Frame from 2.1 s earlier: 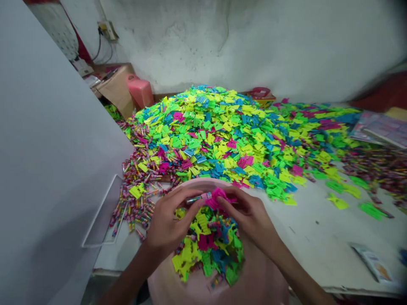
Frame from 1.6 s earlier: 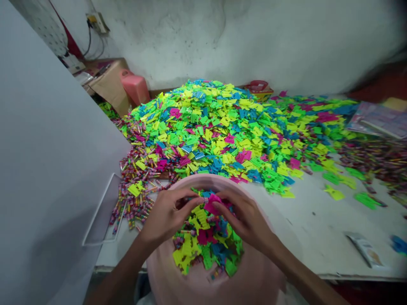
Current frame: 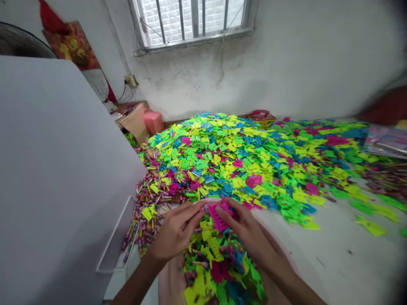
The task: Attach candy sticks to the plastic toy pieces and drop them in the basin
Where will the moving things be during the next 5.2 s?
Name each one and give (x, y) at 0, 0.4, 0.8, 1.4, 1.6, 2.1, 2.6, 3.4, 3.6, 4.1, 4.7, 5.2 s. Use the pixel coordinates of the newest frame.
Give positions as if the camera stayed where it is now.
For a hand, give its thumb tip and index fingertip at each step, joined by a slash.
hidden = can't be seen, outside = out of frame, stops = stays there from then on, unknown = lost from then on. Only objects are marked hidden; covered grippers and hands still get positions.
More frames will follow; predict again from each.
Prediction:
pink plastic toy piece: (219, 216) (214, 218) (212, 221) (214, 222) (219, 217) (219, 217) (219, 217) (219, 217) (219, 217) (219, 217) hidden hidden
blue plastic toy piece: hidden hidden hidden hidden hidden hidden hidden (225, 191) (225, 191) (224, 188) (219, 199) (215, 209)
bunch of wrapped candy sticks: hidden hidden hidden hidden hidden hidden hidden (163, 217) (165, 218) (161, 210) (159, 198) (185, 209)
left hand: (201, 214)/(210, 203) (204, 219)/(206, 206) (217, 234)/(205, 211) (216, 233)/(209, 218) (166, 222)/(169, 207) (161, 251)/(170, 226) (168, 231)/(167, 225) (167, 201)/(169, 206) (169, 200)/(170, 206) (163, 193)/(165, 201) (165, 192)/(164, 197) (188, 195)/(189, 201)
right hand: (218, 206)/(215, 200) (213, 209)/(211, 205) (211, 210)/(209, 212) (219, 211)/(216, 211) (229, 226)/(226, 220) (238, 235)/(234, 229) (242, 231)/(238, 229) unknown

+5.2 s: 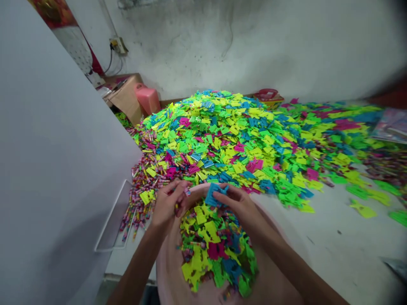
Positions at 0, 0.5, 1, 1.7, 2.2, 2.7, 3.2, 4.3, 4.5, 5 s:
blue plastic toy piece: (215, 195) (223, 201) (225, 205) (225, 208) (224, 210) (225, 218) (233, 218) (241, 231) (238, 227) (239, 225)
bunch of wrapped candy sticks: (182, 195) (199, 201) (201, 203) (202, 213) (206, 216) (206, 222) (199, 218) (214, 237) (222, 240) (224, 239)
left hand: (187, 181)/(188, 187) (209, 200)/(206, 199) (207, 201)/(207, 203) (214, 207)/(214, 203) (215, 220)/(215, 210) (216, 223)/(217, 216) (210, 211)/(213, 207) (226, 232)/(228, 232) (228, 238)/(231, 239) (231, 243)/(225, 209)
right hand: (214, 191)/(212, 190) (220, 205)/(219, 200) (223, 209)/(223, 206) (223, 213)/(220, 207) (227, 221)/(221, 213) (226, 223)/(223, 217) (223, 223)/(223, 222) (238, 215)/(228, 231) (231, 210)/(228, 225) (233, 209)/(221, 203)

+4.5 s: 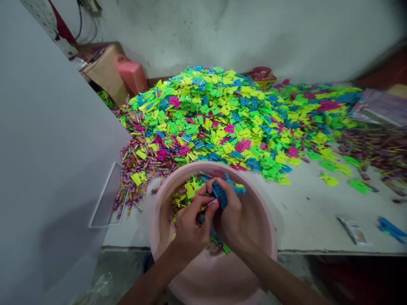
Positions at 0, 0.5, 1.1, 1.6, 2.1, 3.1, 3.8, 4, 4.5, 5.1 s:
blue plastic toy piece: (222, 194) (223, 191) (228, 188) hidden hidden hidden hidden hidden hidden hidden
blue plastic toy piece: (253, 164) (253, 164) (253, 164) (253, 159) (242, 146) (212, 185) (214, 184) (213, 186) (212, 201) (203, 201)
bunch of wrapped candy sticks: (208, 206) (210, 204) (187, 205) (173, 205) (177, 191) (184, 183) (193, 186) (196, 187) (190, 195) (168, 195)
left hand: (214, 204)/(216, 204) (215, 207)/(211, 179) (197, 199)/(194, 187) (171, 191)/(175, 202) (187, 185)/(189, 187) (197, 180)/(196, 178) (200, 186)/(198, 183) (202, 189)/(201, 185) (203, 193)/(200, 195) (178, 179)/(176, 177)
right hand: (216, 180)/(213, 192) (218, 178)/(207, 174) (213, 182)/(208, 171) (247, 155)/(251, 156) (241, 154)/(241, 149) (215, 183)/(210, 169) (212, 190)/(211, 183) (213, 196)/(209, 186) (211, 200)/(209, 197) (235, 149)/(236, 146)

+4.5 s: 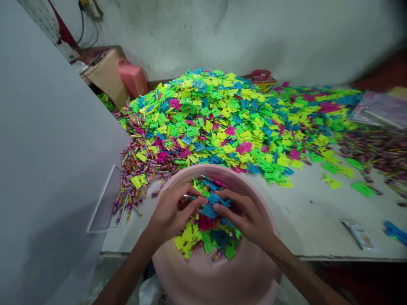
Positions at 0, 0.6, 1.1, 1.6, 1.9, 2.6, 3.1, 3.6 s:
blue plastic toy piece: (214, 206) (205, 206) (205, 206) (205, 206) (205, 206) hidden hidden hidden
yellow plastic toy piece: hidden hidden (236, 161) (224, 184) (221, 191) (222, 190) (220, 199) (215, 205)
bunch of wrapped candy sticks: (192, 199) (170, 199) (192, 202) (201, 186) (196, 184) (207, 190) (205, 198) hidden
left hand: (206, 197)/(203, 199) (179, 182)/(177, 181) (201, 185)/(201, 187) (204, 184)/(203, 181) (202, 182)/(200, 182) (206, 198)/(213, 191) (209, 201)/(208, 200) (191, 186)/(189, 174)
right hand: (214, 205)/(211, 201) (236, 152)/(238, 149) (237, 158)/(238, 157) (229, 177)/(218, 176) (218, 189)/(218, 179) (221, 197)/(216, 193) (218, 200)/(220, 204) (221, 186)/(218, 192)

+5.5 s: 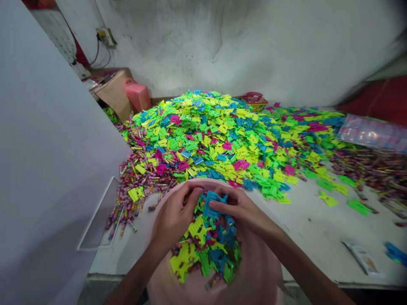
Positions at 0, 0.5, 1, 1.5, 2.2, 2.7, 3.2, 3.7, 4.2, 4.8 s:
blue plastic toy piece: (214, 204) (217, 205) (213, 206) (212, 207) (211, 213) hidden hidden hidden hidden hidden
blue plastic toy piece: hidden hidden hidden hidden hidden (213, 173) (225, 164) (217, 190) (218, 200) (216, 202)
wrapped candy stick: hidden hidden hidden hidden hidden hidden (167, 170) (192, 183) (202, 188) (201, 189)
right hand: (208, 202)/(214, 205) (211, 200)/(206, 199) (208, 198)/(210, 206) (209, 199)/(214, 210) (246, 187)/(244, 186) (215, 174)/(216, 173) (227, 160)/(226, 161) (220, 186)/(209, 181) (212, 199)/(211, 183) (213, 197)/(209, 192)

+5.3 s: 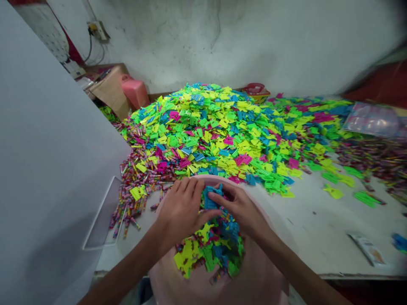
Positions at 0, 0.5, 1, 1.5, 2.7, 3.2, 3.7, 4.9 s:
blue plastic toy piece: (212, 198) (212, 200) (213, 207) hidden hidden hidden hidden hidden
yellow plastic toy piece: hidden hidden hidden (194, 164) (206, 175) (217, 194) (218, 196) (210, 198)
wrapped candy stick: hidden hidden hidden hidden (186, 177) (198, 181) (197, 186) hidden
left hand: (214, 205)/(206, 186) (215, 213)/(200, 197) (182, 187)/(183, 178) (173, 188)/(171, 185) (194, 175)/(196, 173) (200, 179)/(203, 181) (202, 182)/(208, 181) (211, 212)/(200, 199)
right hand: (209, 192)/(210, 196) (209, 194)/(211, 200) (217, 188)/(214, 190) (194, 171)/(191, 164) (211, 173)/(208, 171) (211, 193)/(213, 192) (213, 190)/(207, 186) (207, 190)/(212, 200)

